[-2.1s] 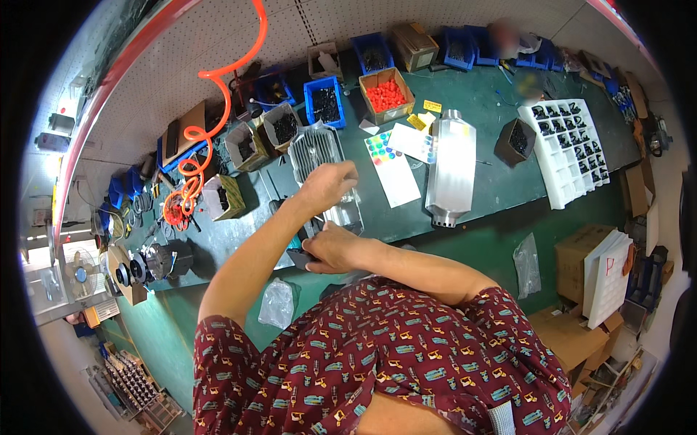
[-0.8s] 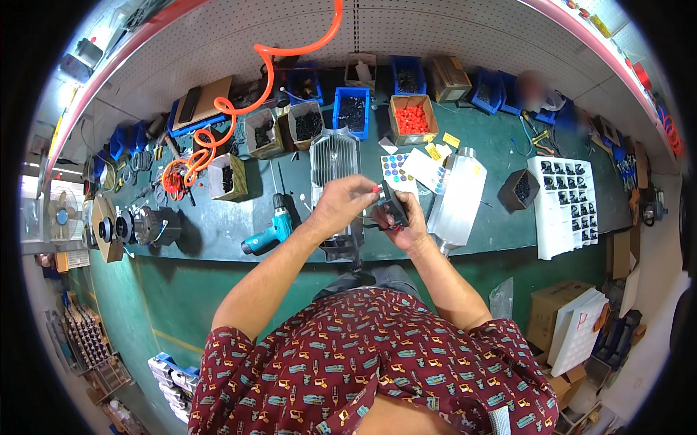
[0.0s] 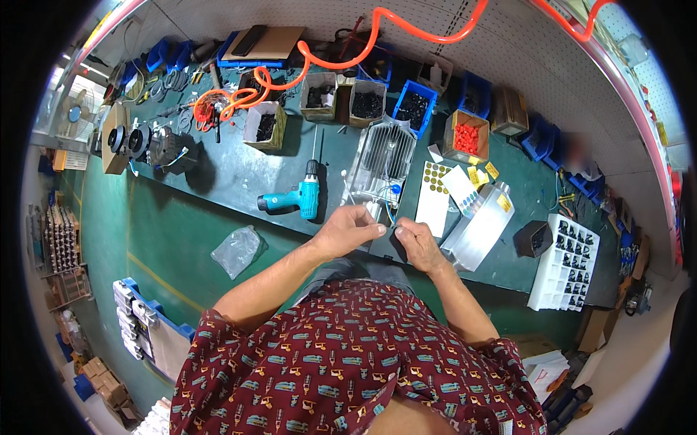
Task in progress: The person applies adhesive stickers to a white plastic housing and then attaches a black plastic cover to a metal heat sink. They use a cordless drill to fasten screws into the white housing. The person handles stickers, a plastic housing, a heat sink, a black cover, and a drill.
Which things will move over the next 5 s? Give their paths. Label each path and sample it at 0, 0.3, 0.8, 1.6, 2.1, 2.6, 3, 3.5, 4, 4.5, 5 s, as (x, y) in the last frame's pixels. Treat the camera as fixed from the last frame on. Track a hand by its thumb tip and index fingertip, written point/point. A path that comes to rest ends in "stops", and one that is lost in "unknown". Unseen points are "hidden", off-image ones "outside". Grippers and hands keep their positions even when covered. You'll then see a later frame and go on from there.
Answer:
black plastic cover with wires: (389, 244) (419, 217) (402, 215) (402, 215) (368, 238) (366, 236) (368, 209) (372, 215) stops
left hand: (383, 229)/(374, 232) (348, 175)/(343, 180) (375, 210)/(378, 207) (377, 216)/(379, 212) (358, 235)/(358, 232) (356, 225)/(360, 218) (357, 200)/(356, 206) (361, 202)/(358, 205) (362, 203)/(358, 207) (364, 207)/(358, 207) (370, 209)/(356, 207)
right hand: (400, 228)/(402, 238) (425, 204)/(416, 215) (411, 202)/(401, 215) (409, 199)/(399, 212) (378, 226)/(384, 233) (384, 211)/(381, 205) (393, 212)/(386, 209) (383, 219)/(397, 225) (384, 219)/(395, 222) (385, 221)/(394, 220) (390, 227)/(399, 213)

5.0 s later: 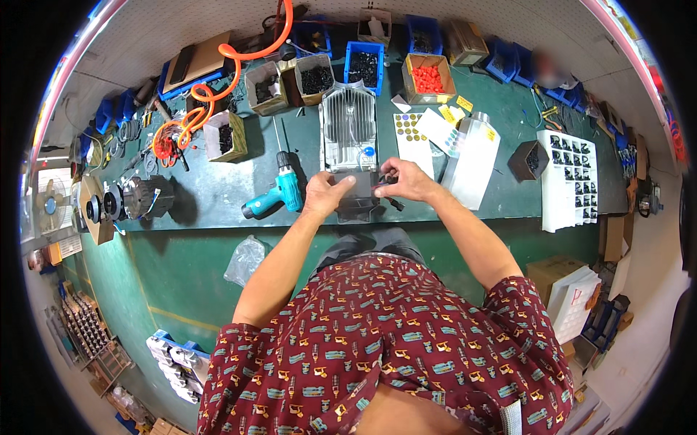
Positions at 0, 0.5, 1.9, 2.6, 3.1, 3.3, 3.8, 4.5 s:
left hand: (352, 180)/(339, 183) (350, 180)/(338, 184) (351, 182)/(341, 183) (353, 183)/(341, 183) (354, 184)/(343, 183) (352, 183)/(341, 182) (352, 185)/(340, 184) (295, 200)/(284, 186)
right hand: (378, 192)/(383, 175) (386, 188)/(387, 188) (379, 186)/(380, 188) (377, 187)/(381, 192) (380, 186)/(381, 187) (378, 185)/(380, 187) (378, 185)/(382, 187) (385, 156)/(388, 152)

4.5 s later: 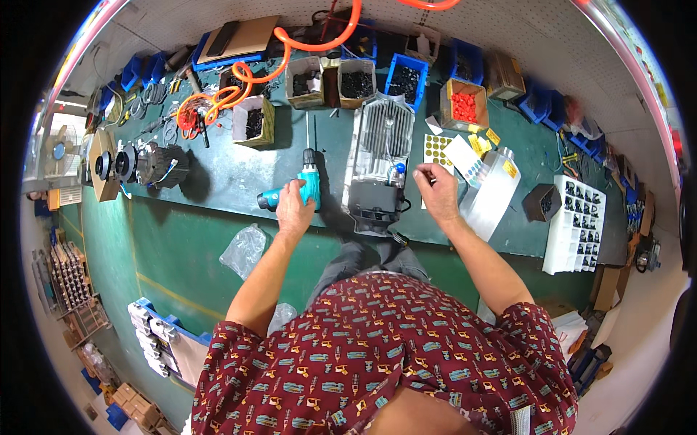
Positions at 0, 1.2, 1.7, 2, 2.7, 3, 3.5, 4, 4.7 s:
teal cordless drill: (302, 189) (251, 260) (278, 241) (281, 240) (332, 190) (375, 172) (376, 171) (297, 182) (287, 190)
small screw: hidden (322, 155) (392, 185) (387, 203) hidden hidden hidden hidden hidden
left hand: (313, 199)/(305, 184) (277, 261)/(273, 253) (300, 254)/(297, 239) (294, 259)/(294, 241) (322, 213)/(317, 186) (350, 197)/(347, 170) (357, 204)/(355, 172) (290, 214)/(280, 188) (273, 205)/(275, 183)
right hand: (413, 174)/(416, 171) (328, 152)/(326, 149) (398, 186)/(393, 183) (392, 202)/(389, 199) (381, 199)/(378, 184) (364, 222)/(365, 201) (364, 221)/(362, 205) (380, 200)/(380, 195) (458, 120)/(463, 117)

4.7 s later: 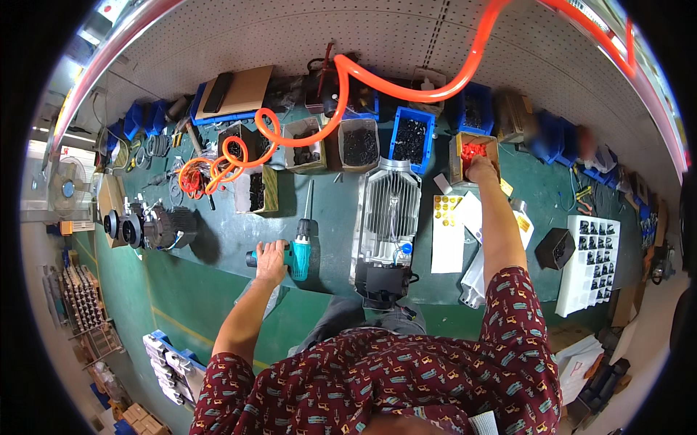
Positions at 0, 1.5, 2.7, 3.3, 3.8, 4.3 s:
left hand: (284, 267)/(284, 246) (402, 256)/(407, 246) (367, 236)/(369, 225) (378, 252)/(375, 246) (372, 194)/(374, 199) (378, 190)/(371, 195)
right hand: (469, 171)/(474, 165) (415, 238)/(412, 231) (415, 219)/(413, 220) (380, 245)/(387, 249) (381, 197)/(377, 202) (395, 192)/(390, 191)

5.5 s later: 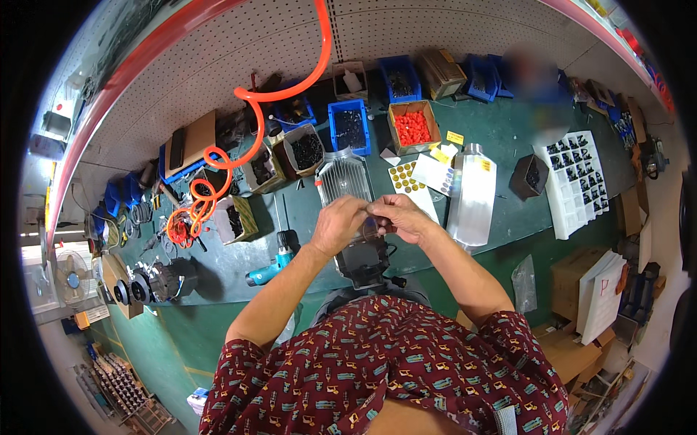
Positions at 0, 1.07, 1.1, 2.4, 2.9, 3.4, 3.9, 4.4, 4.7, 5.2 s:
silver-white housing shell: (472, 197) (472, 197) (472, 197) (470, 208) (419, 213) (347, 223) stops
left hand: (364, 215)/(364, 208) (334, 225)/(332, 221) (336, 229)/(334, 225) (458, 257)/(453, 265) (394, 293)/(394, 294) (358, 294)/(360, 299) (354, 291)/(355, 297) (359, 289)/(362, 292) (360, 289)/(364, 292) (364, 288)/(368, 295)
right hand: (370, 207)/(373, 213) (365, 174)/(369, 176) (365, 174)/(370, 175) (483, 150)/(480, 147) (454, 120)/(445, 113) (330, 139)/(319, 141) (336, 147)/(323, 148) (337, 142)/(324, 144) (335, 143)/(322, 144) (342, 150)/(331, 146)

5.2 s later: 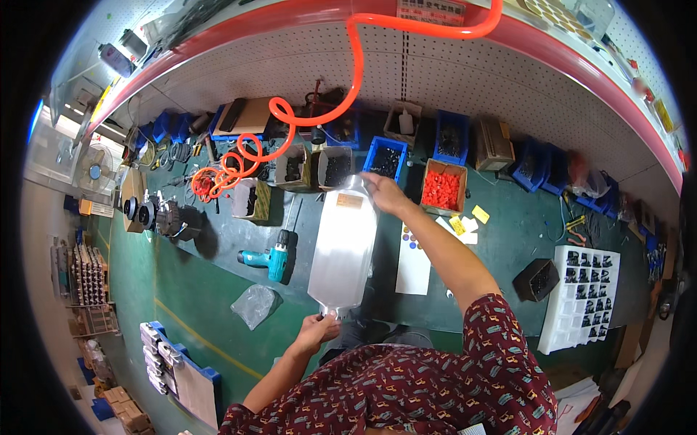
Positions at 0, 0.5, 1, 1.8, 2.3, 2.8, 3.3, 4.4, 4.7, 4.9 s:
teal cordless drill: (271, 259) (271, 259) (276, 262) (283, 261) (230, 297) (222, 332) (215, 311) (240, 292) (274, 293) (278, 288)
handful of black screws: hidden hidden hidden (350, 174) (336, 322) (322, 316) (313, 311) (317, 307) hidden hidden
left hand: (333, 312)/(334, 320) (289, 298)/(285, 285) (272, 274)/(276, 252) (276, 268)/(283, 248) (235, 310)/(238, 299) (234, 343)/(238, 334) (225, 325)/(231, 315) (239, 302)/(241, 293) (261, 297)/(269, 283) (262, 289)/(273, 278)
right hand: (369, 183)/(362, 175) (360, 158)/(358, 155) (359, 178)/(360, 176) (348, 162)/(349, 162) (334, 312)/(333, 308) (327, 314)/(323, 312) (319, 307)/(314, 306) (326, 293)/(322, 297) (346, 299)/(342, 309) (343, 298)/(340, 303)

